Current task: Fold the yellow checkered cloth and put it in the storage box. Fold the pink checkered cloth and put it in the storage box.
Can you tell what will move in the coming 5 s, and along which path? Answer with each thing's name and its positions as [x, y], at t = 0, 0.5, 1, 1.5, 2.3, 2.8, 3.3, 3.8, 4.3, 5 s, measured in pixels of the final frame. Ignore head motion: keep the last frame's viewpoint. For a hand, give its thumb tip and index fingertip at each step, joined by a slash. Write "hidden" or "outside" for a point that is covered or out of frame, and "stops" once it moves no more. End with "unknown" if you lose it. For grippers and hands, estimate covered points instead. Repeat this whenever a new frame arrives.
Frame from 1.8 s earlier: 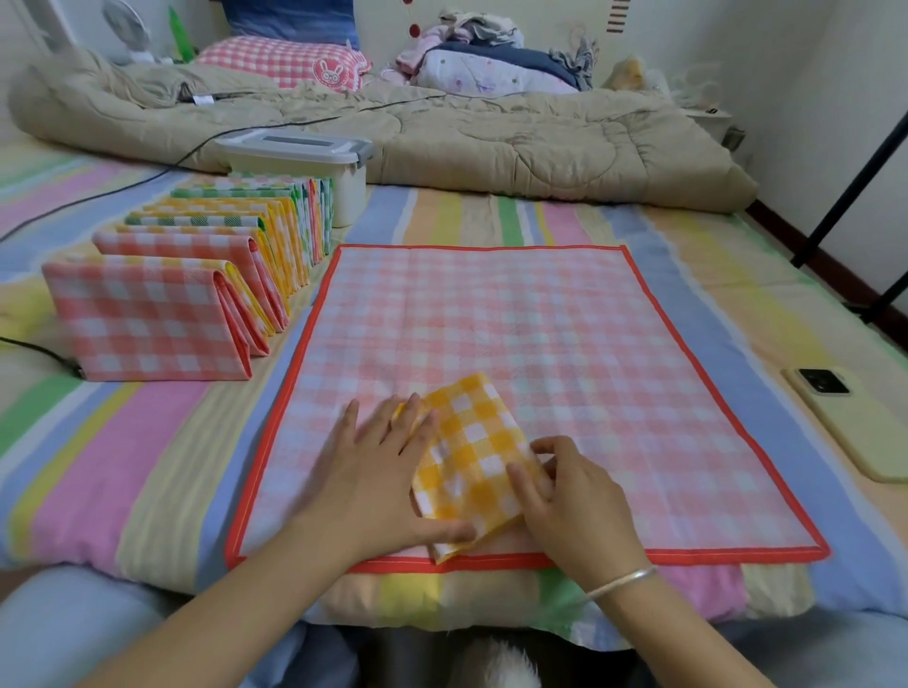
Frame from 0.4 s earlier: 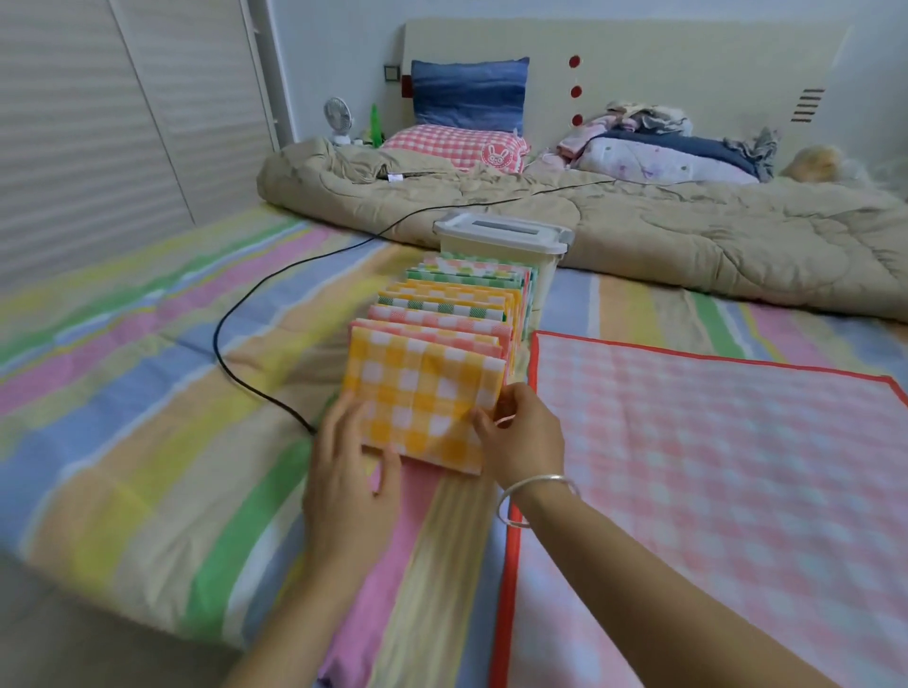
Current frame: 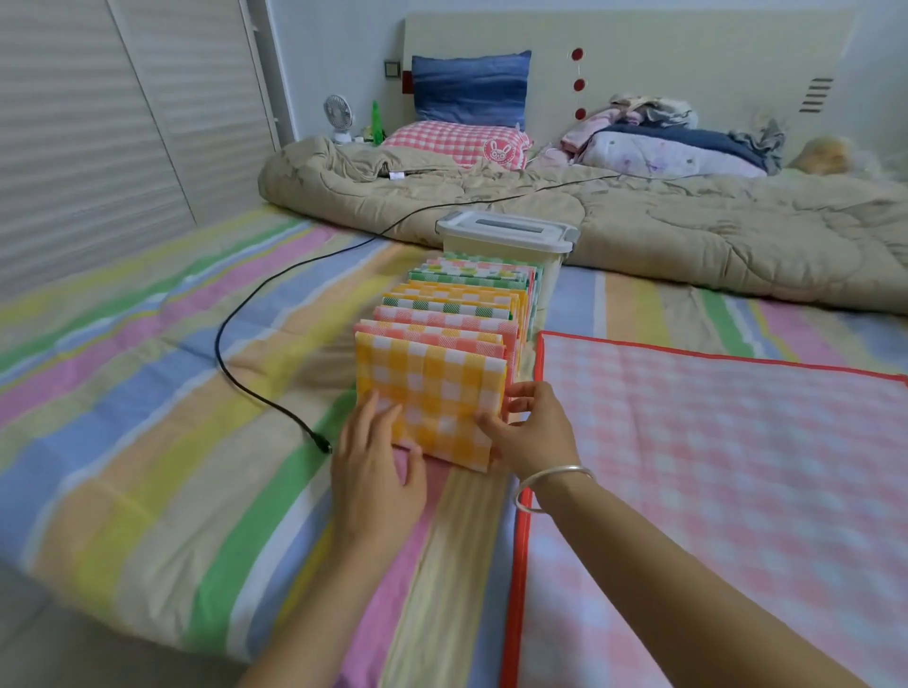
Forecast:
yellow checkered cloth: [428, 400] [410, 420] [387, 418] stops
pink checkered cloth with red trim: [745, 496] [745, 496] [745, 496] [739, 538] [737, 528] [718, 513] [716, 515] [726, 515] [707, 510] [690, 507]
left hand: [410, 451]/[398, 412] [392, 490]/[403, 465] outside/[781, 675] outside/[842, 686] [710, 494]/[684, 475] [750, 609]/[695, 516] [713, 595]/[663, 530] [754, 625]/[683, 515] [606, 583]/[578, 504] [706, 536]/[679, 462]
right hand: [473, 407]/[506, 390] [467, 466]/[507, 405] outside outside outside [845, 534]/[865, 511] [836, 543]/[841, 478] outside/[893, 551] outside outside

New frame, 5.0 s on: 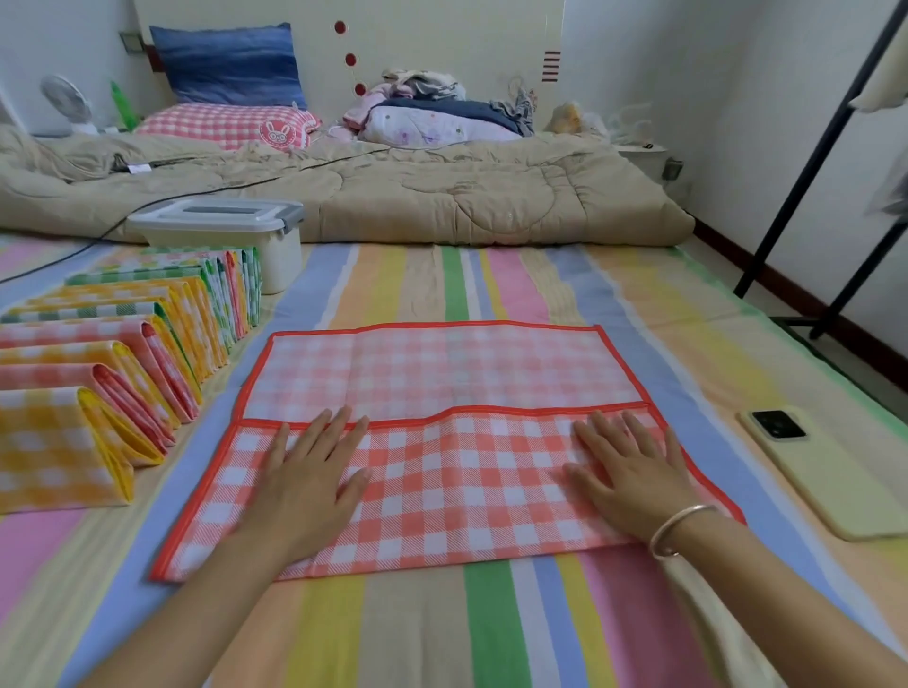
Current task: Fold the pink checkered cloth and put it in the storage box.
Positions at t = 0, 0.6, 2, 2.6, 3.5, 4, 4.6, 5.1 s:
pink checkered cloth with red trim: [451, 440] [446, 442] [433, 442] [438, 456] [445, 486] stops
left hand: [361, 466]/[363, 406] [362, 463]/[356, 406] [514, 509]/[501, 436] [513, 514]/[492, 450] [406, 567]/[408, 544] [435, 465]/[437, 404] [437, 467]/[429, 413] [332, 463]/[279, 418]
right hand: [562, 460]/[576, 413] [566, 447]/[570, 403] [476, 355]/[453, 305] [495, 366]/[492, 364] [489, 557]/[488, 551] [484, 540]/[508, 564] [585, 439]/[620, 411] [643, 425]/[658, 417]

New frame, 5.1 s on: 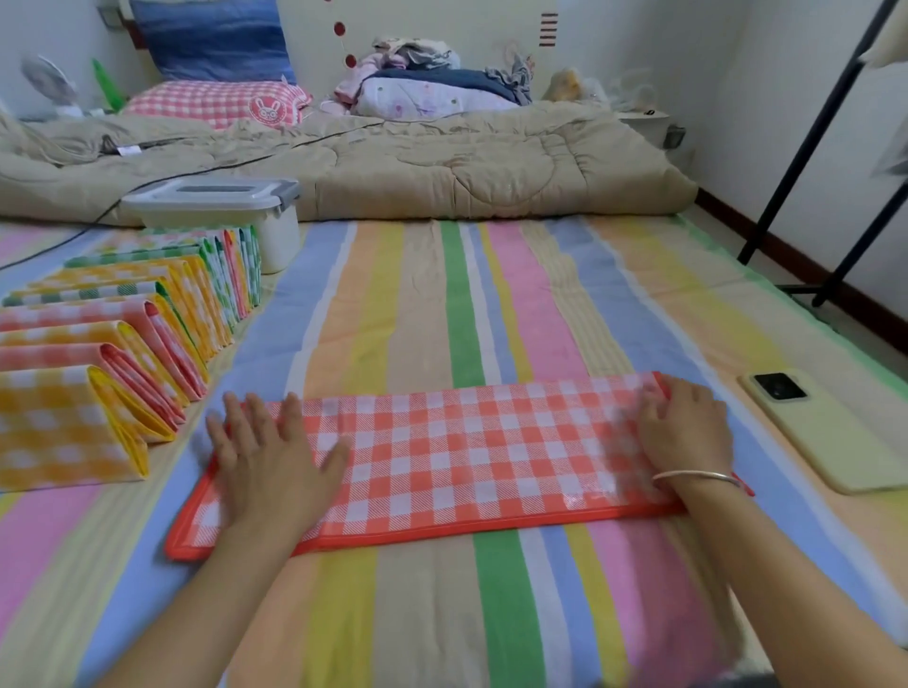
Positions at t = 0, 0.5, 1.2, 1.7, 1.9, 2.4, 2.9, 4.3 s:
pink checkered cloth with red trim: [451, 461] [442, 474] [420, 489] [430, 491] [414, 495] [360, 498] [356, 494] [364, 495]
left hand: [341, 436]/[287, 394] [391, 472]/[427, 452] [599, 526]/[558, 458] [602, 541]/[565, 432] [589, 517]/[562, 442] [452, 420]/[474, 408] [452, 451]/[462, 450] [515, 521]/[499, 424]
right hand: [646, 391]/[661, 383] [662, 410]/[686, 437] [667, 423]/[680, 456] [649, 372]/[629, 401] [626, 355]/[595, 375] [489, 398]/[492, 362] [476, 420]/[474, 392] [522, 474]/[521, 411]

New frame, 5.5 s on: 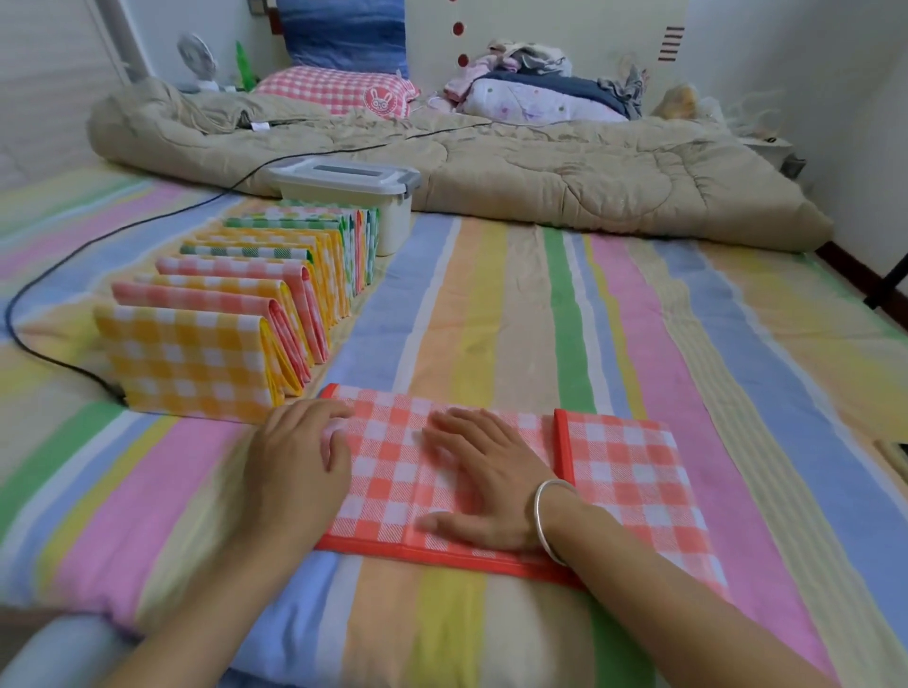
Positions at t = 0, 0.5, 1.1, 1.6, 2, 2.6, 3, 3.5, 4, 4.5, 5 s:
pink checkered cloth with red trim: [490, 487] [496, 488] [547, 492] [556, 495] [551, 492] [550, 496] [555, 493] [565, 497] [566, 480] [504, 495] [496, 499]
left hand: [334, 434]/[350, 412] [323, 450]/[285, 469] [463, 418]/[444, 436] [559, 466]/[523, 484] [546, 511]/[537, 422] [554, 546]/[561, 430] [579, 541]/[567, 442] [593, 546]/[561, 432] [583, 502]/[547, 429] [438, 369]/[444, 374] [491, 498]/[489, 426]
right hand: [419, 517]/[423, 423] [424, 546]/[423, 414] [446, 434]/[446, 384] [543, 399]/[539, 405] [549, 414]/[533, 408] [568, 475]/[578, 456] [573, 484]/[580, 426] [691, 502]/[668, 520] [600, 527]/[659, 483] [558, 543]/[524, 501] [530, 569]/[501, 522]

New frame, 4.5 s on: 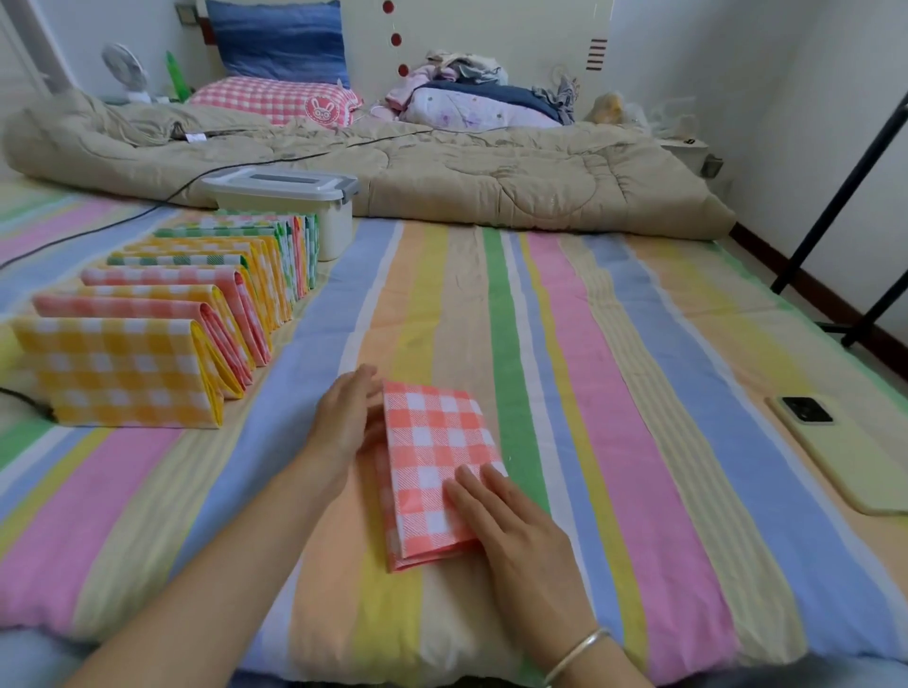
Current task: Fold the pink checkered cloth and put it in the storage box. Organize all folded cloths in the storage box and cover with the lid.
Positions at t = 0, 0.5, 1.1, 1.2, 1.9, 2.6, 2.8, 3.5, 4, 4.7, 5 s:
pink checkered cloth with red trim: [440, 471] [433, 477] [438, 482] [434, 475] [91, 412] [165, 331] [166, 334] [185, 343] [182, 341] [124, 356] [121, 363]
cream plastic storage box: [294, 220] [294, 220] [294, 220] [294, 220] [294, 220] [294, 220] [294, 220] [286, 210] [358, 223] [402, 316] [415, 366]
white box lid with grey handle: [281, 183] [281, 183] [281, 183] [281, 183] [281, 183] [281, 183] [281, 183] [279, 182] [349, 178] [395, 251] [410, 296]
left hand: [374, 361]/[382, 366] [427, 474]/[429, 412] [425, 485]/[427, 421] [423, 477]/[411, 418] [179, 450]/[56, 412] [222, 376]/[166, 325] [180, 364]/[156, 322] [182, 348]/[164, 336] [177, 350]/[160, 338] [179, 390]/[155, 370] [218, 400]/[225, 389]
right hand: [485, 506]/[457, 474] [465, 535]/[440, 497] [500, 477]/[504, 489] [468, 473]/[481, 476] [188, 383]/[168, 349] [231, 296]/[256, 319] [291, 254]/[297, 268] [318, 218]/[326, 189] [375, 198]/[395, 192] [452, 286]/[473, 274] [484, 351]/[502, 327]

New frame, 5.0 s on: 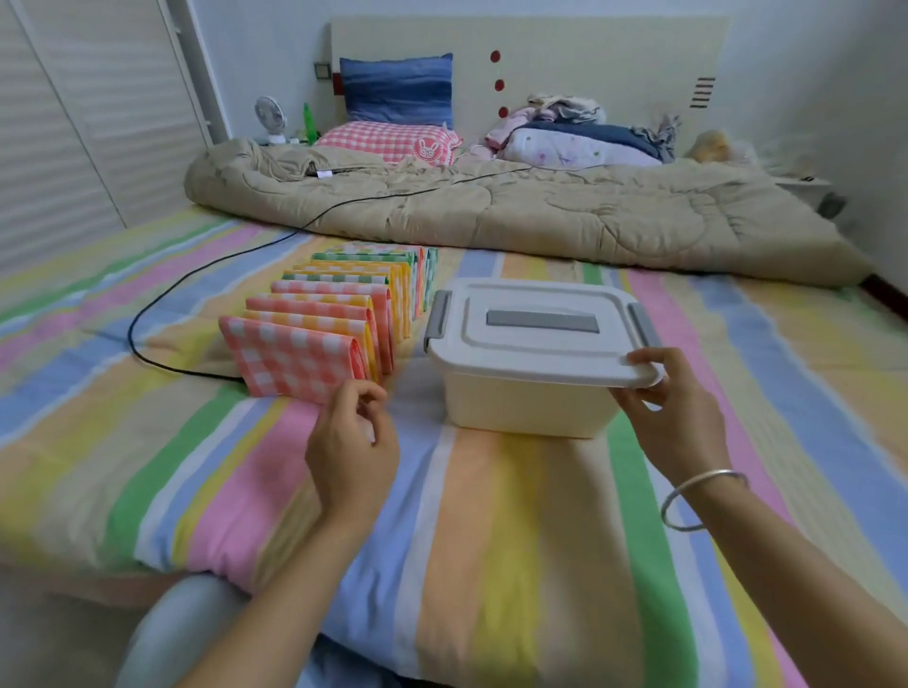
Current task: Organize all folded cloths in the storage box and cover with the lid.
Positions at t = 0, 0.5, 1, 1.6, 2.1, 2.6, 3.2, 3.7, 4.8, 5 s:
pink checkered cloth with red trim: [291, 360] [291, 360] [291, 360] [291, 360] [291, 360] [291, 360] [299, 363] [326, 337] [311, 366] [304, 374]
cream plastic storage box: [529, 393] [552, 409] [548, 416] [547, 386] stops
white box lid with grey handle: [541, 328] [563, 346] [562, 353] [609, 308] [899, 345] [775, 422] [741, 390] hidden hidden hidden
row of folded checkered cloths: [348, 289] [348, 289] [348, 289] [348, 289] [348, 289] [348, 289] [348, 289] [348, 289] [338, 291] [330, 306]
left hand: [372, 404]/[377, 396] [477, 319]/[439, 315] [430, 345]/[421, 323] [475, 301]/[468, 297] [632, 380]/[611, 379] [612, 377]/[610, 374] [303, 311]/[292, 339] [309, 298]/[329, 348] [272, 287]/[303, 321] [329, 290]/[284, 327]
right hand: [608, 385]/[629, 364] [667, 346]/[694, 355] [709, 377]/[707, 355] [716, 321]/[716, 320] [880, 386]/[901, 370] [801, 474]/[754, 436] [452, 264]/[448, 248] [443, 235]/[449, 265] [331, 261]/[373, 277] [330, 278]/[371, 279]

